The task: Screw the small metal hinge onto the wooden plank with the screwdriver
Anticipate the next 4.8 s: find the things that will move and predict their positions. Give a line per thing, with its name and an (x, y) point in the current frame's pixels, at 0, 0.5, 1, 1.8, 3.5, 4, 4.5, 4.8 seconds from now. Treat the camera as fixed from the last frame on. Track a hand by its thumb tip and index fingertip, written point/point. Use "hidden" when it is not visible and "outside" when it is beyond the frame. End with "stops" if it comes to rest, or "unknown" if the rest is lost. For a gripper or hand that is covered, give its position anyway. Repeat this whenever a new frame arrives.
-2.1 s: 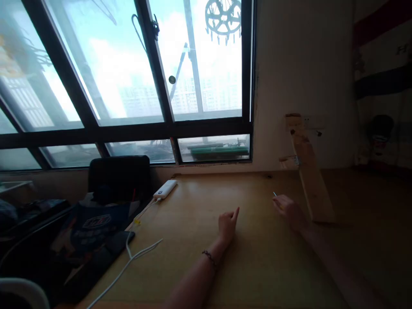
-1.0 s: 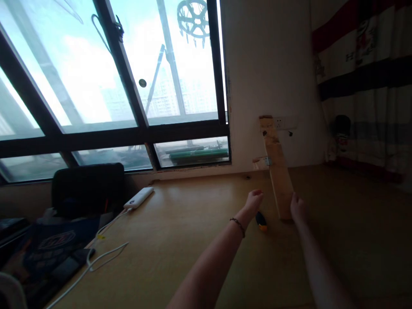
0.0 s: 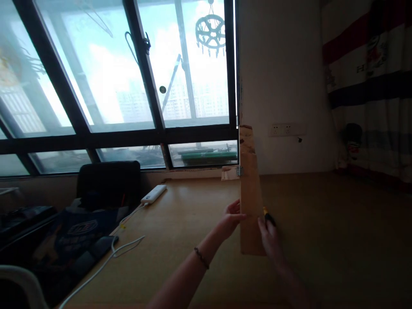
long wooden plank with metal hinge: (250, 191) (227, 207) (228, 214) stops
black and yellow screwdriver: (267, 214) (267, 214) (267, 214) (267, 214) (262, 209) (249, 198) (246, 177) (233, 176)
small flat wood piece: (229, 173) (208, 194) (208, 199) (209, 202) (211, 203) (210, 198) stops
left hand: (247, 219)/(248, 199) (224, 231)/(226, 214) (225, 234)/(228, 217) (224, 234)/(228, 218) (216, 213)/(213, 208) (213, 201)/(211, 200) (219, 196)/(219, 195) (219, 197)/(219, 195)
right hand: (259, 218)/(258, 223) (234, 209)/(234, 208) (234, 213)/(233, 215) (234, 218)/(232, 214) (263, 215)/(261, 205) (252, 205)/(252, 195) (243, 177)/(245, 176) (230, 174)/(232, 180)

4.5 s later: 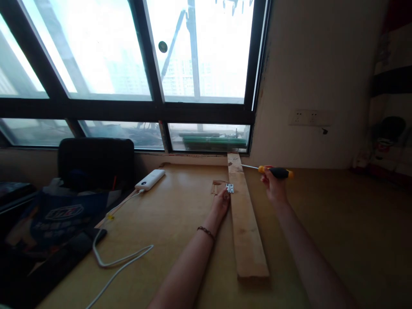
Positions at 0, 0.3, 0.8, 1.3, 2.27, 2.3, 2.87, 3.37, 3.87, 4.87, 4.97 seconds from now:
black and yellow screwdriver: (268, 171) (250, 167) (249, 170) (245, 169) (243, 169) (242, 169) (245, 168) (245, 170) (253, 169) (246, 169) (247, 169)
left hand: (228, 189)/(228, 187) (228, 189)/(228, 187) (229, 189)/(230, 187) (229, 189)/(231, 187) (229, 189)/(230, 187) (228, 189)/(229, 187) (229, 189)/(229, 187) (228, 188)/(228, 187) (226, 191)/(228, 198) stops
right hand: (266, 170)/(267, 168) (248, 165)/(249, 172) (246, 167)/(246, 172) (240, 168)/(243, 172) (237, 168)/(242, 169) (237, 168)/(241, 168) (240, 167)/(241, 168) (240, 168)/(244, 170) (247, 164)/(248, 169) (240, 171)/(241, 168) (240, 170)/(244, 171)

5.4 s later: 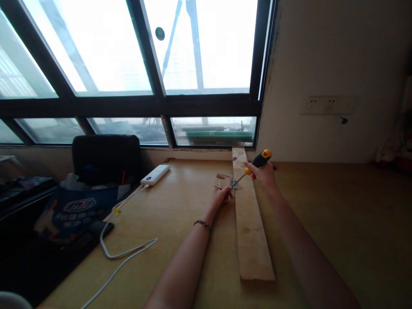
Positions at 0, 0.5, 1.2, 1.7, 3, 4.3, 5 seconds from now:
black and yellow screwdriver: (252, 167) (250, 163) (253, 163) (270, 158) (272, 208) stops
right hand: (245, 162)/(251, 168) (246, 167)/(249, 162) (245, 167)/(250, 165) (263, 158)/(266, 157) (278, 209)/(266, 205) (231, 186)/(233, 185) (232, 185)/(233, 184)

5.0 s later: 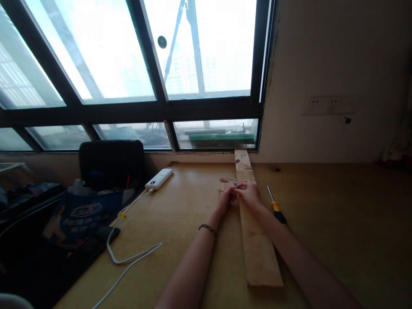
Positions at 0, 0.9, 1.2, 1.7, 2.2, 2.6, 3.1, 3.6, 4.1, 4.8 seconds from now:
small flat wood piece: (226, 184) (226, 183) (226, 184) (226, 185) (226, 184) (226, 184) (226, 184) (226, 185) (222, 186) (204, 197)
left hand: (233, 187)/(237, 192) (234, 187)/(235, 190) (235, 188)/(236, 190) (235, 187)/(236, 191) (235, 188)/(236, 189) (235, 188)/(236, 189) (234, 188)/(235, 189) (234, 189)/(235, 192) (225, 185)/(226, 184) (210, 198)/(209, 197)
right hand: (235, 188)/(237, 187) (235, 183)/(236, 184) (236, 183)/(237, 184) (234, 184)/(237, 183) (235, 183)/(237, 184) (234, 185)/(236, 183) (235, 183)/(236, 182) (236, 179)/(237, 179) (257, 178)/(259, 181) (284, 205)/(288, 204)

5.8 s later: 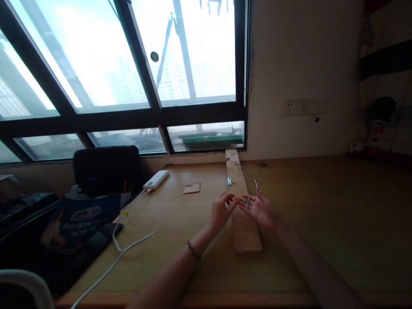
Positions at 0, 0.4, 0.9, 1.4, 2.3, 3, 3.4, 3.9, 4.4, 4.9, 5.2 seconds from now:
black and yellow screwdriver: (259, 192) (259, 192) (259, 192) (259, 192) (259, 192) (260, 197) (255, 190) (244, 199) (241, 198) (250, 192) (268, 188)
small metal screws: (248, 203) (245, 205) (239, 205) (222, 195) (202, 185) stops
left hand: (232, 199)/(233, 196) (243, 210)/(244, 206) (240, 209)/(242, 206) (206, 188)/(206, 188) (200, 185)/(199, 187) (227, 187)/(230, 182) (234, 187)/(235, 181) (238, 195)/(242, 189) (238, 194)/(239, 184) (232, 188)/(220, 176) (219, 183)/(220, 183)
right hand: (254, 190)/(248, 194) (247, 195)/(241, 197) (247, 196)/(235, 197) (258, 188)/(248, 190) (261, 186)/(252, 189) (257, 203)/(255, 198) (259, 190)/(257, 187) (249, 197)/(247, 193) (249, 201)/(243, 195) (250, 200)/(253, 188) (268, 186)/(267, 186)

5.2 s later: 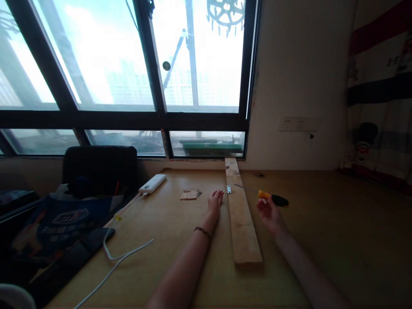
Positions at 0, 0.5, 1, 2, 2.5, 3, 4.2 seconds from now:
black and yellow screwdriver: (268, 197) (270, 197) (272, 195) (241, 167) (238, 168) (240, 166) (242, 166)
left hand: (219, 191)/(220, 191) (224, 192)/(227, 193) (226, 192)/(229, 193) (231, 188)/(234, 189) unknown
right hand: (269, 196)/(267, 196) (274, 195)/(272, 201) (276, 191)/(272, 195) (239, 164)/(241, 170) (235, 166)/(239, 169) (234, 168)/(240, 167) (233, 169)/(238, 171)

